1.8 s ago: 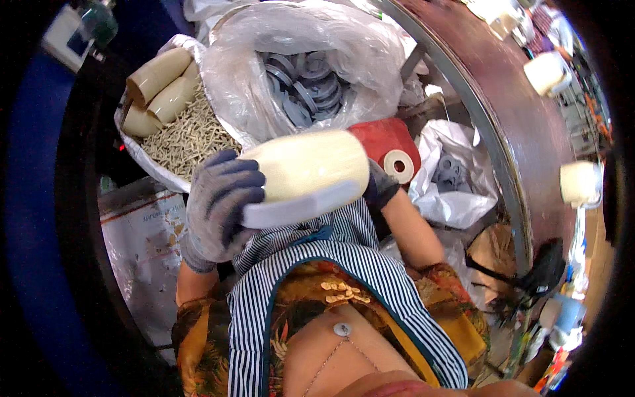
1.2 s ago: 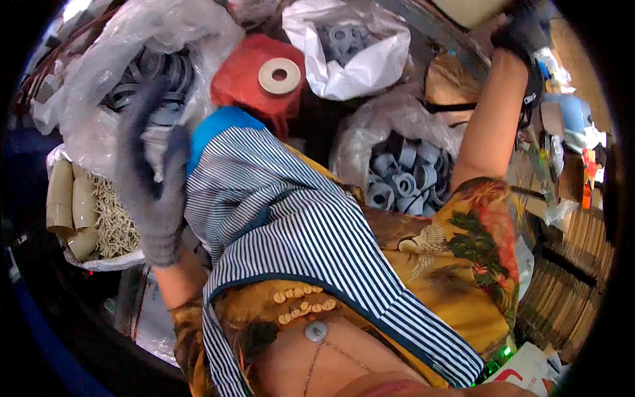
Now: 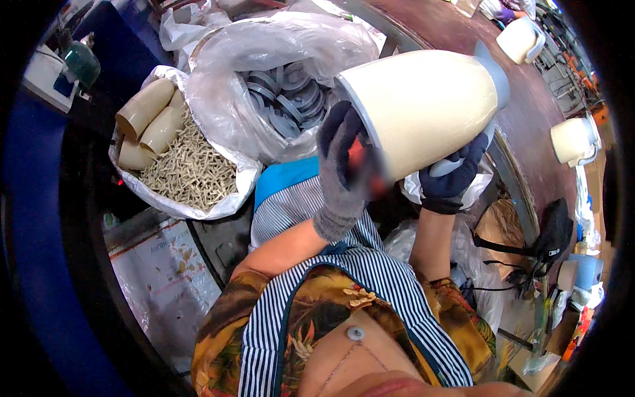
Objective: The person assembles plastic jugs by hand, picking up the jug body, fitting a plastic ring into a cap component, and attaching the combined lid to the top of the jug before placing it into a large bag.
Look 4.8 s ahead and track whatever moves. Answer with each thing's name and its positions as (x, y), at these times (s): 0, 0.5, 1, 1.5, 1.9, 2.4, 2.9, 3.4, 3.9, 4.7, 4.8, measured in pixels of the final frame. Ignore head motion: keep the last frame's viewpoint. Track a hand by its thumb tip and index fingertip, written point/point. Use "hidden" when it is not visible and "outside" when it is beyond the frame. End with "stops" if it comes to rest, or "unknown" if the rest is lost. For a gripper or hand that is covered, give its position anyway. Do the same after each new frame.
assembled cream jug with grey-blue top: (422, 109) (437, 120) hidden hidden hidden (522, 74) stops
grey-blue jug top with spout and handle: hidden hidden hidden hidden (440, 262) (370, 147) (397, 146) (385, 142) stops
left hand: (375, 155)/(342, 109) (376, 141)/(382, 114) (334, 145)/(349, 141) (311, 150)/(323, 149) (327, 164)/(334, 159) (362, 142)/(359, 134) (353, 147)/(347, 131) (282, 127)/(284, 121) (162, 264)/(164, 257) (210, 254)/(213, 258) (205, 252)/(201, 257)
right hand: (485, 137)/(479, 114) (504, 163)/(515, 137) (560, 129)/(564, 132) (420, 290)/(420, 282) (444, 256)/(445, 245) (392, 178)/(403, 146) (403, 166)/(416, 159) (318, 152)/(318, 124) (292, 159)/(284, 138) (276, 168)/(269, 148) (276, 169)/(269, 150)

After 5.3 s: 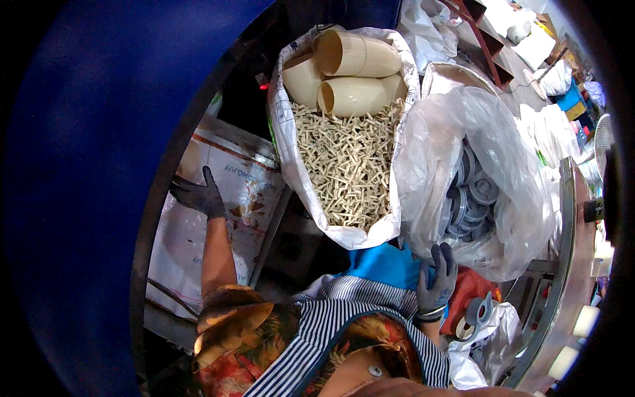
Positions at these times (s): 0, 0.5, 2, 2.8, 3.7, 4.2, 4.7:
cream plastic jug body: hidden (252, 175) (428, 319) (437, 307) (415, 326) stops
grey-blue jug top with spout and handle: (478, 312) (478, 312) (478, 312) (478, 312) (469, 285) (457, 284) (449, 291)
left hand: (205, 167)/(172, 175) (255, 184)/(234, 170) (411, 346)/(440, 335) (414, 245)/(424, 208) (448, 276)/(456, 283) (448, 259)/(453, 282) (439, 305)/(462, 285)
right hand: (426, 264)/(437, 249) (433, 271)/(440, 255) (402, 345)/(456, 302) (412, 329)/(468, 303) (492, 308)/(480, 304) (482, 299)/(469, 298) (465, 306)/(462, 302)

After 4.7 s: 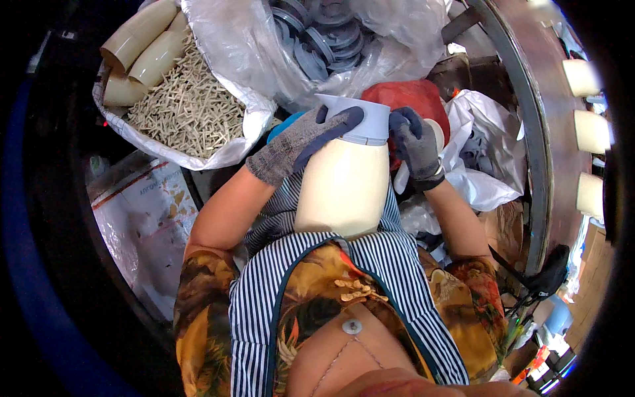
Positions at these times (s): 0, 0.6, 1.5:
cream plastic jug body: (343, 187) (386, 136) (424, 123)
grey-blue jug top with spout and handle: (357, 120) (396, 51) (454, 101)
left hand: (346, 143)/(357, 103) (377, 74)/(360, 34) (440, 125)/(438, 69)
right hand: (392, 122)/(386, 121) (419, 145)/(437, 126) (485, 65)/(498, 49)

